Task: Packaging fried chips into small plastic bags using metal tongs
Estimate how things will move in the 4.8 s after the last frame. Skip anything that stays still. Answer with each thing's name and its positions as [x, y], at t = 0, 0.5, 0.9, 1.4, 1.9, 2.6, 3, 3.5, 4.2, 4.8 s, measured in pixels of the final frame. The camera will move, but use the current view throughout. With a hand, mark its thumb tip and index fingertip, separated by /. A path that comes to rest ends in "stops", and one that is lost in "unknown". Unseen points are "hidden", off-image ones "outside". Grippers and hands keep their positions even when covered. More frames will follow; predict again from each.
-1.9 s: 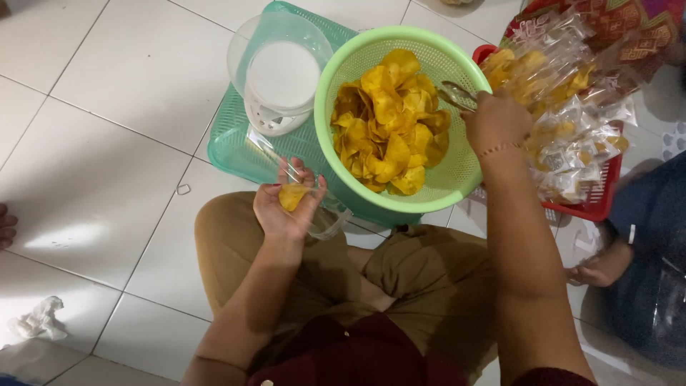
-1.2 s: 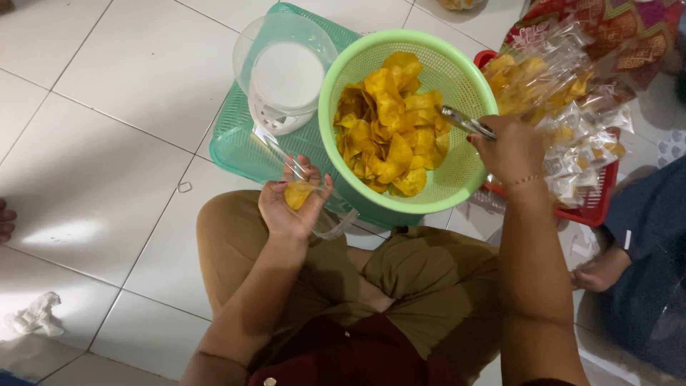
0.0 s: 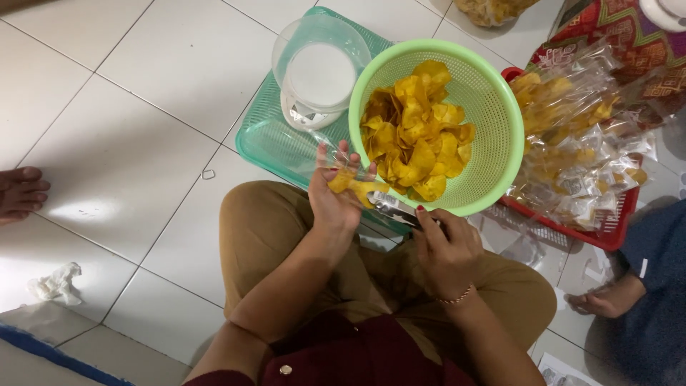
metal tongs: [402, 212] [400, 222] [384, 212] [409, 202] [396, 171] [412, 181] [477, 150] [473, 96] [448, 81] [496, 126]
clear plastic bag with chips: [343, 182] [339, 176] [339, 173] [337, 183] [332, 193] [329, 190] [320, 193] [324, 189] [324, 188] [327, 181]
yellow fried chip: [364, 190] [357, 192] [354, 184] [339, 184] [328, 190] [320, 166] [304, 164] [307, 165] [307, 162] [307, 160]
left hand: [336, 173]/[323, 144] [322, 168]/[318, 131] [337, 177]/[336, 142] [316, 170]/[330, 145] [296, 173]/[340, 160] [288, 161]/[314, 154] [278, 147]/[288, 135] [277, 149]/[290, 142] [283, 149]/[293, 137] [284, 147]/[293, 139]
right hand: [413, 223]/[419, 209] [411, 236]/[419, 216] [395, 222]/[401, 200] [389, 238]/[413, 195] [369, 195]/[369, 162] [379, 213]/[372, 179] [470, 185]/[467, 168] [468, 106]/[481, 102] [454, 86]/[471, 87] [507, 148]/[509, 144]

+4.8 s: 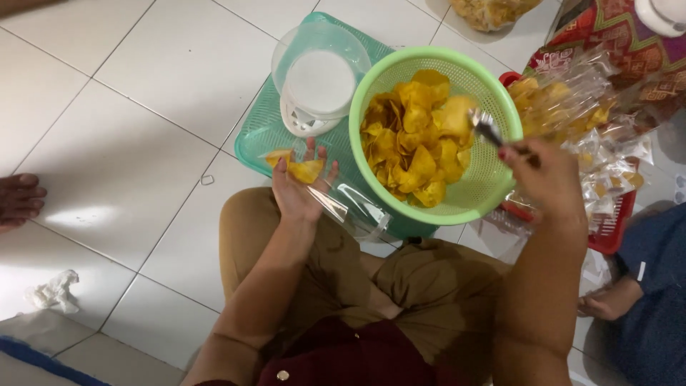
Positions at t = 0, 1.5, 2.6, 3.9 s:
metal tongs: [493, 134] [377, 219] [487, 165] [380, 212]
yellow fried chip: [458, 116] [336, 194] stops
left hand: [283, 158]/[292, 150] [295, 171]/[292, 147] [290, 171]/[297, 149] [300, 170]/[299, 147]
right hand: [505, 156]/[506, 152] [382, 235]/[393, 219] [505, 172]/[509, 175] [393, 226]/[395, 207]

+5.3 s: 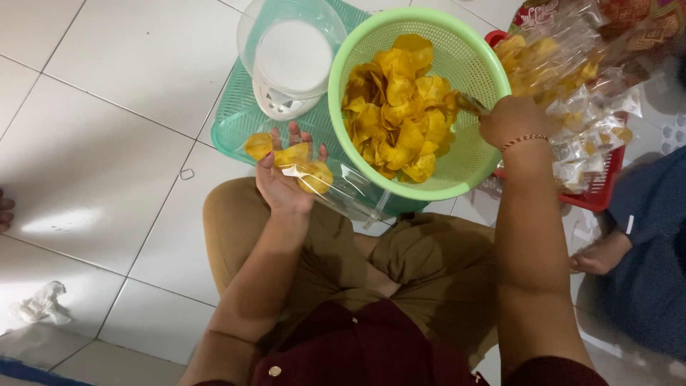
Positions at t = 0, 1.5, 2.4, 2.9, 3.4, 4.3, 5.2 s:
metal tongs: [475, 107] [488, 104] [366, 183] [347, 179] [409, 175] [329, 63] [456, 78]
clear plastic bag with chips: [316, 178] [317, 176] [313, 173] [312, 168] [313, 173] [296, 101] [288, 88]
small browned fried chip: hidden [462, 90] [319, 168] [304, 169] [299, 136] [290, 82] [295, 73]
left hand: [272, 155]/[272, 131] [273, 153]/[276, 129] [274, 155]/[268, 130] [283, 158]/[272, 129] [260, 156]/[273, 133] [278, 99]/[260, 72] [236, 95]/[232, 79]
right hand: [489, 117]/[505, 123] [505, 118]/[505, 119] [381, 195]/[379, 177] [360, 192]/[361, 170] [420, 215]/[410, 206] [315, 108]/[310, 71] [430, 110]/[431, 84]

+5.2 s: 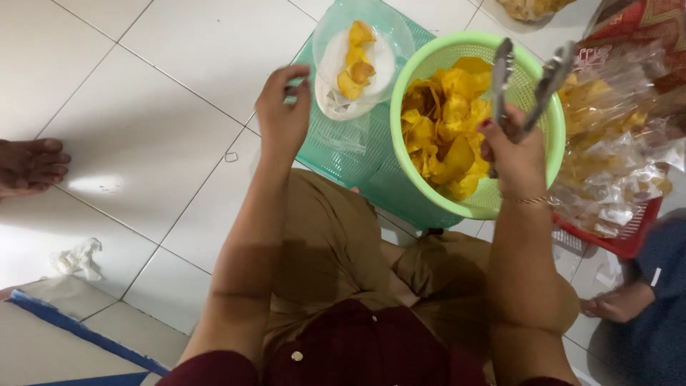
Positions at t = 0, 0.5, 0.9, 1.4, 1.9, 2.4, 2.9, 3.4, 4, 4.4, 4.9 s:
metal tongs: [520, 102] [576, 139] [555, 134] [447, 152] [370, 157] [356, 123] [367, 106] [385, 149] [543, 139] [527, 167] [519, 175]
left hand: [305, 85]/[304, 69] [319, 171]/[322, 154] [315, 168]/[319, 154] [319, 155]/[307, 138] [331, 145]/[326, 141] [351, 139]/[345, 136] [352, 141]/[345, 142] [339, 139]/[333, 136] [326, 142]/[319, 124] [320, 140]/[314, 123] [318, 141]/[313, 123]
right hand: [488, 129]/[492, 104] [571, 161]/[567, 167] [543, 153]/[571, 149] [450, 194]/[466, 140] [392, 171]/[383, 150] [396, 143]/[389, 122] [392, 126]/[390, 107] [405, 183]/[411, 138] [583, 146]/[583, 146] [561, 171]/[567, 170] [551, 181]/[551, 183]

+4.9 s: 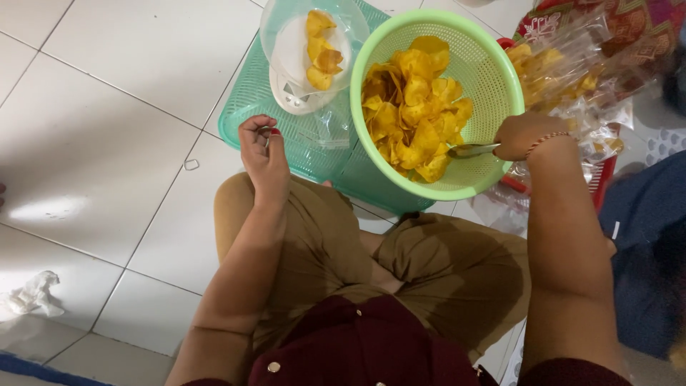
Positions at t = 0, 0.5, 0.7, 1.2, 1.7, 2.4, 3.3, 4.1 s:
metal tongs: [479, 150] [524, 145] [508, 135] [381, 149] [349, 122] [335, 113] [307, 64] [504, 49]
clear plastic bag with chips: [323, 76] [323, 76] [323, 76] [323, 76] [323, 76] [323, 76] [306, 58] [372, 109]
yellow fried chip: hidden [476, 132] [451, 113] [330, 149] [309, 105] [309, 93] hidden hidden
left hand: [277, 137]/[268, 119] [276, 139]/[267, 120] [287, 136]/[278, 123] [303, 143]/[303, 146] [309, 140]/[310, 145] [311, 141]/[313, 144] [295, 71]/[302, 78] [340, 150]/[333, 64]
right hand: [508, 152]/[510, 154] [555, 153]/[550, 143] [536, 150]/[529, 131] [407, 146]/[428, 158] [370, 130]/[381, 134] [349, 135]/[359, 115] [318, 83]/[326, 67] [427, 45]/[427, 20]

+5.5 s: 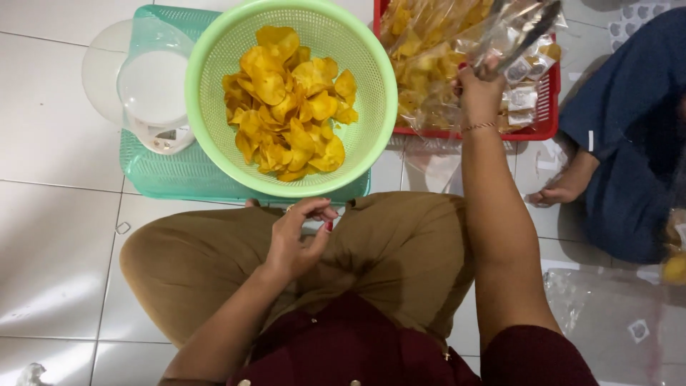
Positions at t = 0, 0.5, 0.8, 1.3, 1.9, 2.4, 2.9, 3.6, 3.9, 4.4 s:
metal tongs: [514, 38] [462, 35] [461, 50] [557, 115] [427, 155] [445, 162] [456, 163] [526, 159] [511, 143] [537, 143]
clear plastic bag with chips: [445, 59] [428, 57] [418, 66] hidden hidden hidden hidden hidden hidden hidden
empty clear plastic bag: [434, 161] [434, 161] [434, 161] [434, 161] [434, 161] [464, 159] [472, 164] [500, 172] [609, 180] [525, 181]
left hand: [327, 227]/[325, 199] [326, 224]/[329, 211] [340, 230]/[347, 216] [354, 236]/[362, 227] [354, 242]/[362, 233] [363, 246]/[374, 238] [364, 246]/[373, 238] [388, 243]/[398, 234] [449, 182]/[446, 137] [416, 159]/[419, 160]
right hand: [466, 67]/[483, 67] [447, 70]/[450, 62] [444, 60]/[453, 54] [524, 136]/[526, 139] [442, 170]/[444, 154] [452, 173]/[453, 167] [458, 178]/[462, 165] [490, 167]/[501, 161] [464, 182]/[470, 160] [493, 158]/[508, 151]

